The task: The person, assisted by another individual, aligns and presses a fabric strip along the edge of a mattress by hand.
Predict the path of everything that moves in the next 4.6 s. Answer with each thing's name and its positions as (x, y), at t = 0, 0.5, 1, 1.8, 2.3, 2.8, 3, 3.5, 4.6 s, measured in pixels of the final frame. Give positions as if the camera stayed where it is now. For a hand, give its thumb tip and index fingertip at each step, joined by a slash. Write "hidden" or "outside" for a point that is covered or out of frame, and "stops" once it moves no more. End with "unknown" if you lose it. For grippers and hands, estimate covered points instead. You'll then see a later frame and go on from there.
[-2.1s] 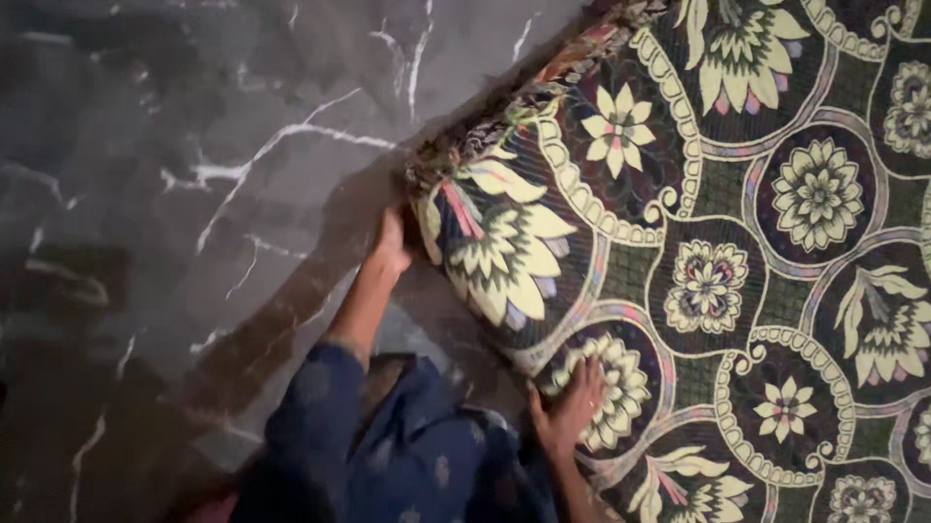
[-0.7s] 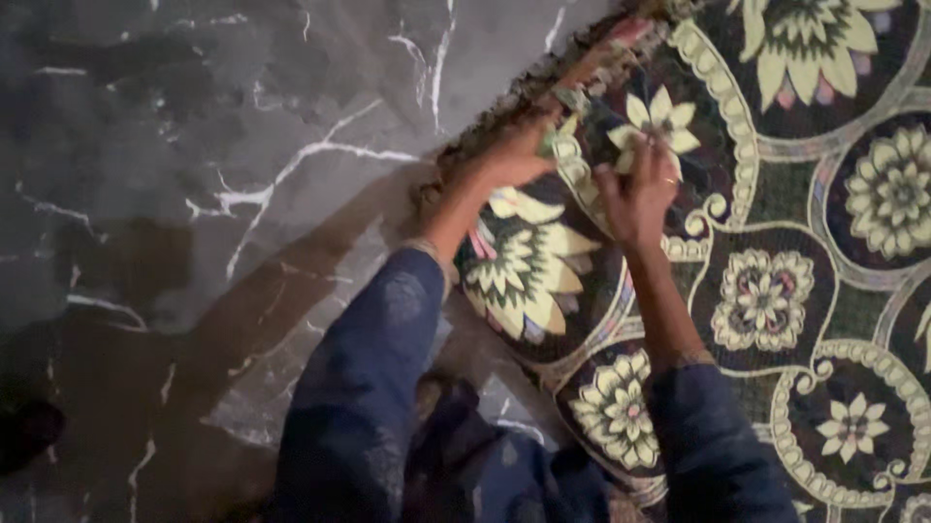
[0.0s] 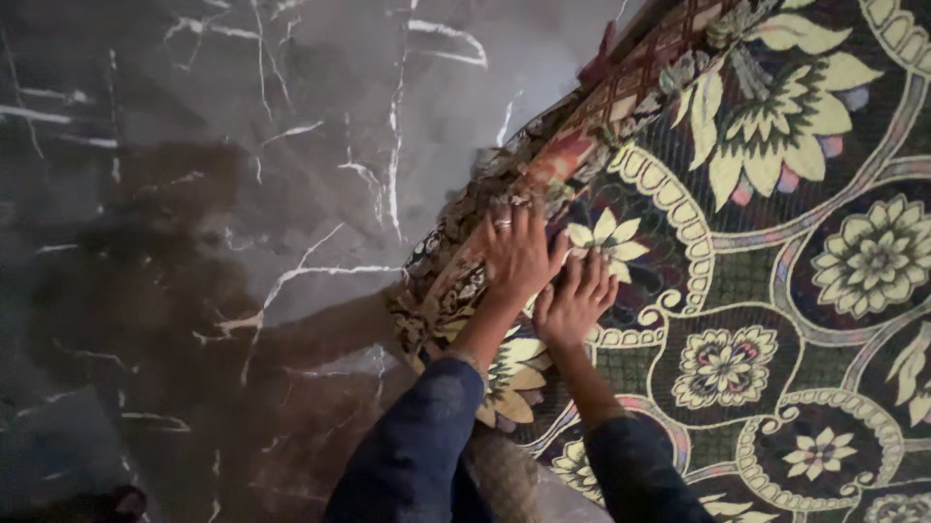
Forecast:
dark striped fabric strip: hidden hidden hidden hidden hidden (514, 229) (532, 218) (555, 204) (488, 220)
left hand: (566, 235)/(527, 182) (555, 229)/(521, 180) (537, 246)/(506, 203) (527, 204)/(509, 180) (461, 189)/(474, 170) (387, 275)/(423, 234) (305, 282)/(317, 265) (429, 158)/(438, 130) (462, 194)/(461, 206)
right hand: (547, 284)/(577, 254) (540, 280)/(566, 252) (535, 283)/(555, 258) (540, 281)/(570, 254) (519, 316)/(546, 293) (498, 243)/(512, 231) (531, 241)/(530, 245) (553, 223)/(539, 221) (487, 254)/(496, 234)

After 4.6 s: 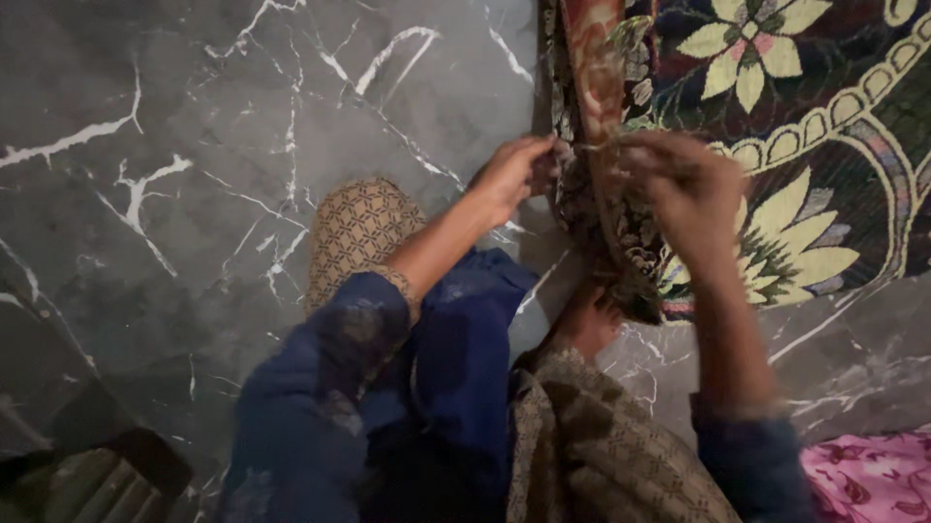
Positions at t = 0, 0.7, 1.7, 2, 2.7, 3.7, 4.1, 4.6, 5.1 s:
multicolored patterned fabric strip: (560, 148) (564, 126) (510, 152) (512, 159) (506, 137) (501, 119) stops
dark striped fabric strip: (611, 145) (578, 143) (696, 171) (701, 150) (681, 135) (633, 142) (582, 156) (589, 147) (588, 150)
left hand: (550, 142)/(561, 151) (559, 151)/(562, 145) (492, 164)/(492, 154) (475, 162)/(464, 161) (457, 124)/(462, 137) (584, 164)/(569, 156) (586, 168)/(586, 147) (575, 170)/(576, 134) (578, 180)/(576, 136)
right hand: (646, 175)/(634, 149) (564, 172)/(574, 144) (733, 147)/(715, 144) (750, 140)/(734, 133) (761, 124)/(748, 118) (660, 127)/(653, 103) (600, 171)/(610, 144) (610, 165)/(616, 144) (588, 168)/(604, 143)

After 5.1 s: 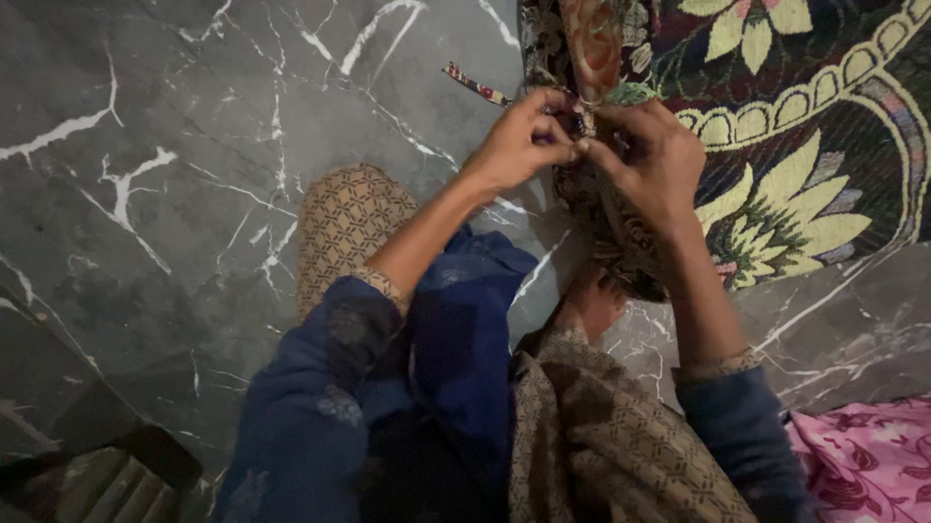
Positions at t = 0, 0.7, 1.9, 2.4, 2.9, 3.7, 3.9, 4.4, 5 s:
multicolored patterned fabric strip: (495, 94) (503, 96) (510, 56) (466, 60) (437, 62) (453, 57) (454, 64) (447, 98) (454, 83)
dark striped fabric strip: (585, 119) (622, 116) (738, 106) (833, 133) (800, 133) (778, 142) (735, 137) (724, 142) (724, 142)
left hand: (574, 152)/(571, 105) (586, 137)/(587, 141) (515, 58)/(516, 62) (441, 32)/(454, 29) (391, 31)/(406, 36) (448, 77)/(451, 77) (446, 87)/(452, 82) (489, 165)/(498, 154) (532, 108)/(510, 107)
right hand: (585, 138)/(601, 111) (643, 108)/(642, 120) (779, 82)/(781, 84) outside outside outside (876, 151)/(890, 131) (503, 162)/(501, 140) (553, 160)/(549, 140)

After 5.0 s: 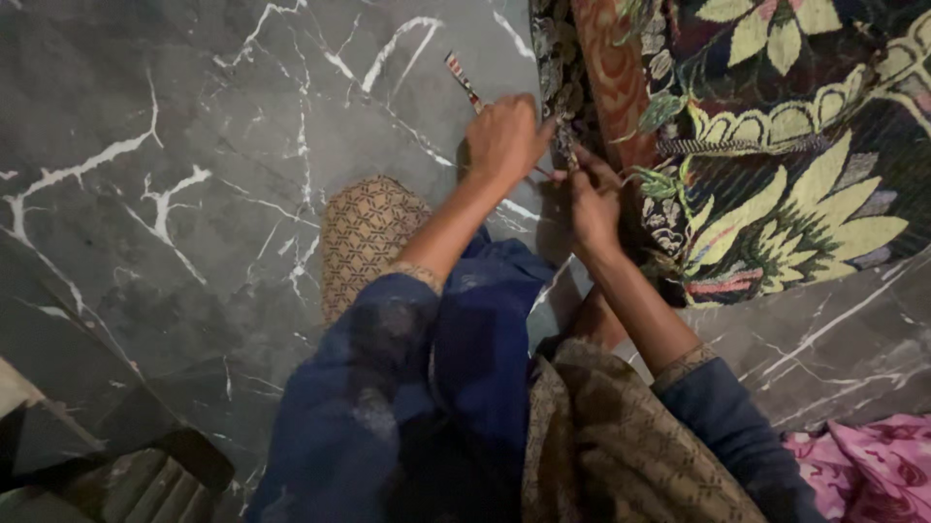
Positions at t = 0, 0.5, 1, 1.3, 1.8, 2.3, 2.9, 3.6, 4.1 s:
multicolored patterned fabric strip: (474, 96) (481, 105) (481, 104) (481, 105) (483, 103) (485, 106) (486, 102) (523, 132) (529, 124)
left hand: (552, 118)/(529, 117) (556, 127)/(548, 123) (548, 130)/(555, 123) (549, 134)/(554, 123) (533, 125)/(532, 120) (553, 140)/(552, 151) (553, 130)/(557, 134) (544, 121)/(546, 131) (553, 135)/(559, 135)
right hand: (573, 168)/(569, 148) (566, 145)/(562, 133) (567, 139)/(558, 132) (567, 141)/(561, 135) (567, 145)/(569, 139) (564, 148)/(562, 141) (561, 159)/(561, 145) (558, 160)/(567, 145) (567, 139)/(580, 131)

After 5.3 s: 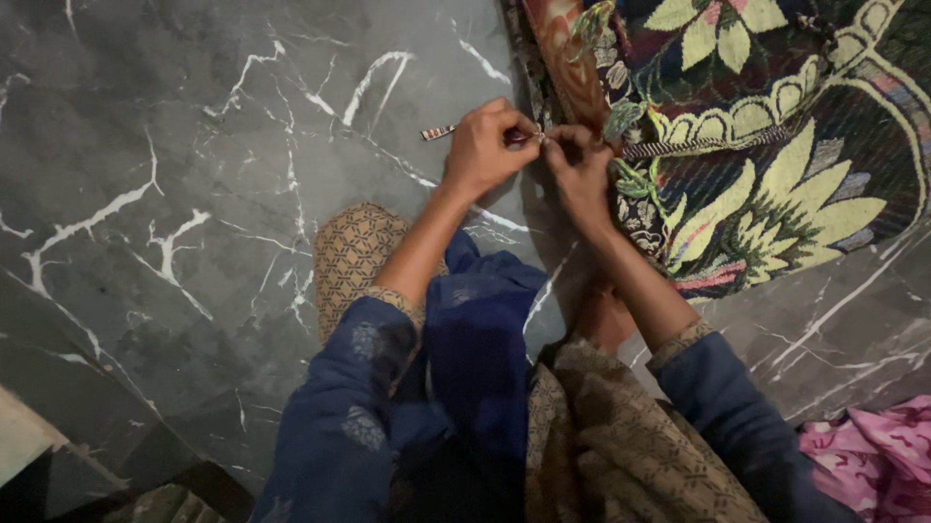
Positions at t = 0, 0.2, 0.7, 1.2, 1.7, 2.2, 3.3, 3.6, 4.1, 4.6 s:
multicolored patterned fabric strip: (512, 138) (513, 137) (532, 133) (536, 138) (524, 135) (521, 141) (519, 142) (517, 142) (497, 155) (491, 174)
dark striped fabric strip: (719, 145) (719, 145) (719, 145) (719, 145) (719, 145) (719, 145) (719, 145) (719, 145) (719, 145) (689, 108)
left hand: (535, 141)/(529, 129) (533, 142)/(530, 130) (533, 138)/(539, 141) (528, 135)/(539, 137) (509, 125)/(512, 121) (518, 141)/(520, 136) (511, 142)/(509, 136) (510, 139)/(508, 135) (479, 172)/(467, 169) (469, 199)/(459, 194)
right hand: (548, 144)/(550, 139) (548, 149)/(550, 144) (549, 139)/(548, 135) (544, 149)/(551, 147) (548, 152)/(555, 151) (534, 150)/(539, 139) (532, 153)/(533, 145) (544, 158)/(550, 156) (581, 194)/(585, 170) (711, 81)/(720, 64)

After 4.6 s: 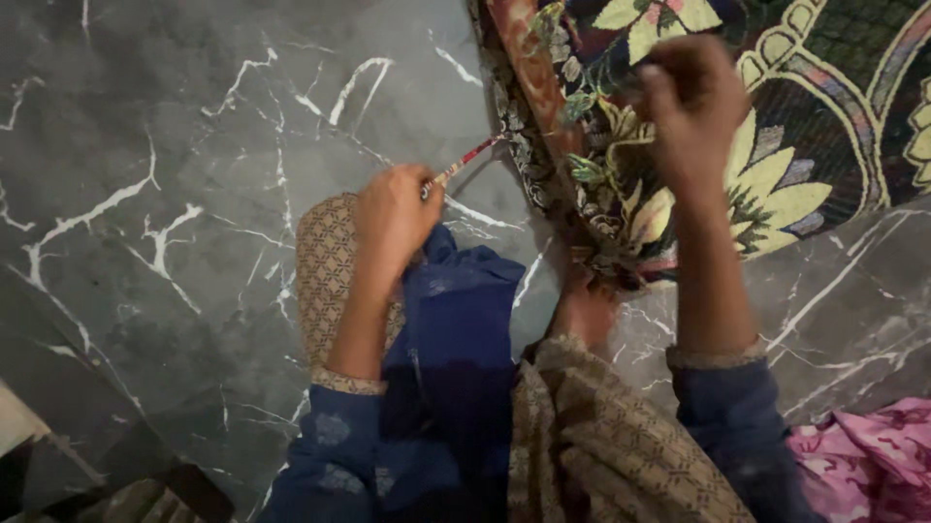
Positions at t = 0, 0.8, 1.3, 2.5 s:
multicolored patterned fabric strip: (460, 163) (492, 192) (509, 129) (522, 125)
dark striped fabric strip: (637, 99) (456, 128) (447, 121) hidden
left hand: (439, 185)/(431, 183) (521, 141)/(528, 107) (509, 145)/(509, 136) (518, 133)/(519, 130)
right hand: (649, 69)/(655, 53) (489, 211)/(491, 191) (541, 82)/(531, 32) (556, 142)/(543, 126)

